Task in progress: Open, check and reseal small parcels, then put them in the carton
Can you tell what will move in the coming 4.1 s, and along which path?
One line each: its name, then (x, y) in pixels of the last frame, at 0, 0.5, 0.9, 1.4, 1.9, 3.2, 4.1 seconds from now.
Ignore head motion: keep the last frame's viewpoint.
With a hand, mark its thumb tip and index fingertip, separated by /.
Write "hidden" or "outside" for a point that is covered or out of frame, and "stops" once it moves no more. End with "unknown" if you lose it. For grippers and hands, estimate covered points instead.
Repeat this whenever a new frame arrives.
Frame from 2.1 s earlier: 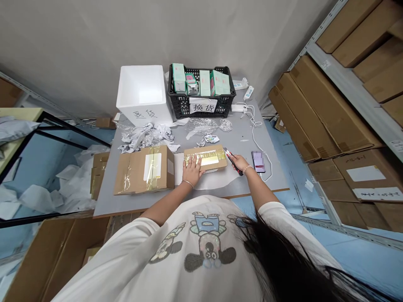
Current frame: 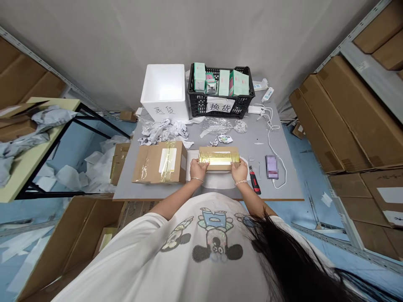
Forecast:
left hand: (207, 163)/(199, 161) (207, 158)/(200, 163) (204, 163)/(206, 159) (204, 165)/(205, 156) (216, 160)/(205, 140) (215, 172)/(208, 149) (215, 175)/(214, 176)

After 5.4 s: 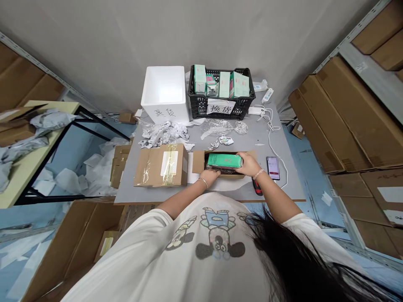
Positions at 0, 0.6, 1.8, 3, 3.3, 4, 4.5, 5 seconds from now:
small taped cardboard parcel: (220, 163) (220, 151) stops
green product box: (225, 160) (231, 179) (228, 179) (223, 184) (228, 182) (228, 183) stops
cream thermos bottle: hidden hidden (227, 178) (236, 177) (248, 167) (227, 170) (237, 180) (237, 174)
clear bubble wrap lining: (221, 170) (223, 154) stops
left hand: (215, 177)/(217, 175) (213, 166)/(216, 155) (223, 173)/(225, 171) (228, 189)/(225, 172) stops
right hand: (236, 168)/(234, 157) (237, 185)/(233, 171) (235, 178)/(236, 168) (241, 174)/(247, 167) (269, 162)/(264, 162) (249, 165)/(242, 164) (251, 175)/(254, 170) (254, 171)/(254, 166)

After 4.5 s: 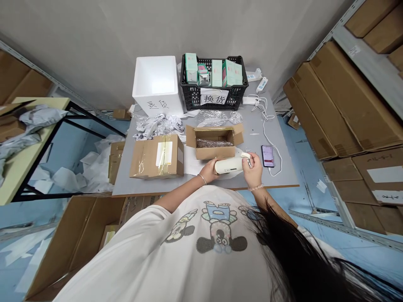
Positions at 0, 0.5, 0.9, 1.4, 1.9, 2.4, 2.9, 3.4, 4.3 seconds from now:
cream thermos bottle: (230, 165) (229, 159) (216, 160) (226, 165) (225, 166) (225, 165) (228, 163) (236, 161) (231, 170)
right hand: (243, 159)/(246, 155) (246, 155)/(246, 151) (236, 156)/(233, 153) (241, 162)/(244, 157) (228, 165)/(233, 156) (225, 164)/(230, 155) (230, 160)/(235, 153) (244, 159)/(253, 152) (236, 172)/(243, 163)

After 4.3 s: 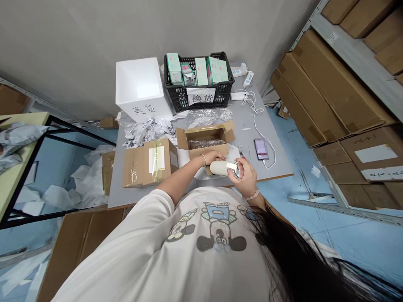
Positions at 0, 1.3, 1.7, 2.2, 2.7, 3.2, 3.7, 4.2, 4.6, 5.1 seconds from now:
green product box: (210, 169) (212, 168) (215, 164) (218, 165) (218, 168) (217, 167) (217, 167) (219, 170) (215, 159) (215, 139)
left hand: (224, 163)/(225, 164) (208, 170)/(206, 173) (209, 170)/(206, 174) (215, 166)/(212, 170) (215, 168)/(216, 164) (217, 170)/(215, 166) (217, 171)/(216, 167) (221, 179)/(218, 168) (214, 155)/(206, 149) (201, 120)/(201, 126)
right hand: (230, 170)/(235, 160) (214, 173)/(212, 166) (213, 172)/(211, 169) (228, 166)/(228, 160) (225, 168)/(220, 164) (224, 173)/(219, 172) (224, 175)/(219, 173) (223, 179)/(223, 159) (225, 174)/(220, 160) (229, 154)/(226, 126)

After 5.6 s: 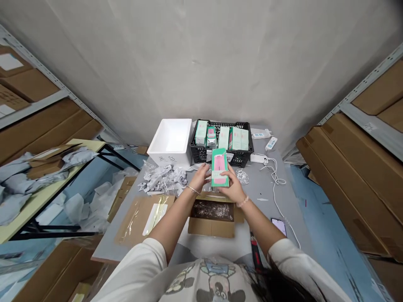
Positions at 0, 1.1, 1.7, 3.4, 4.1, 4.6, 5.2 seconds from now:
small taped cardboard parcel: (212, 214) (212, 214) (214, 216) (216, 233) (217, 233) (220, 219) (217, 223)
green product box: (219, 168) (211, 131) stops
left hand: (209, 166)/(209, 163) (195, 184)/(196, 182) (192, 208)/(186, 202) (189, 231)/(191, 230) (195, 204)/(195, 202) (199, 215)/(198, 216) (199, 225)/(198, 224)
right hand: (216, 188)/(219, 176) (211, 144)/(218, 125) (239, 215)/(242, 209) (238, 257)/(235, 239) unknown

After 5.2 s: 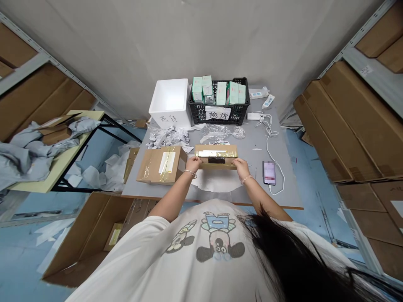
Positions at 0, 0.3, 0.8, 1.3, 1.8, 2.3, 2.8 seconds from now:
small taped cardboard parcel: (216, 157) (217, 162) (215, 166) (214, 173) (214, 178) (216, 173) (178, 176)
left hand: (202, 162)/(201, 161) (207, 172)/(196, 152) (205, 167)/(195, 156) (188, 183)/(195, 181) (198, 187)/(196, 187) (192, 184)/(190, 180) (152, 202)/(151, 196)
right hand: (234, 162)/(233, 163) (229, 169)/(237, 157) (228, 173)/(236, 162) (238, 196)/(227, 184) (232, 197)/(228, 186) (240, 177)/(237, 174) (203, 159)/(199, 158)

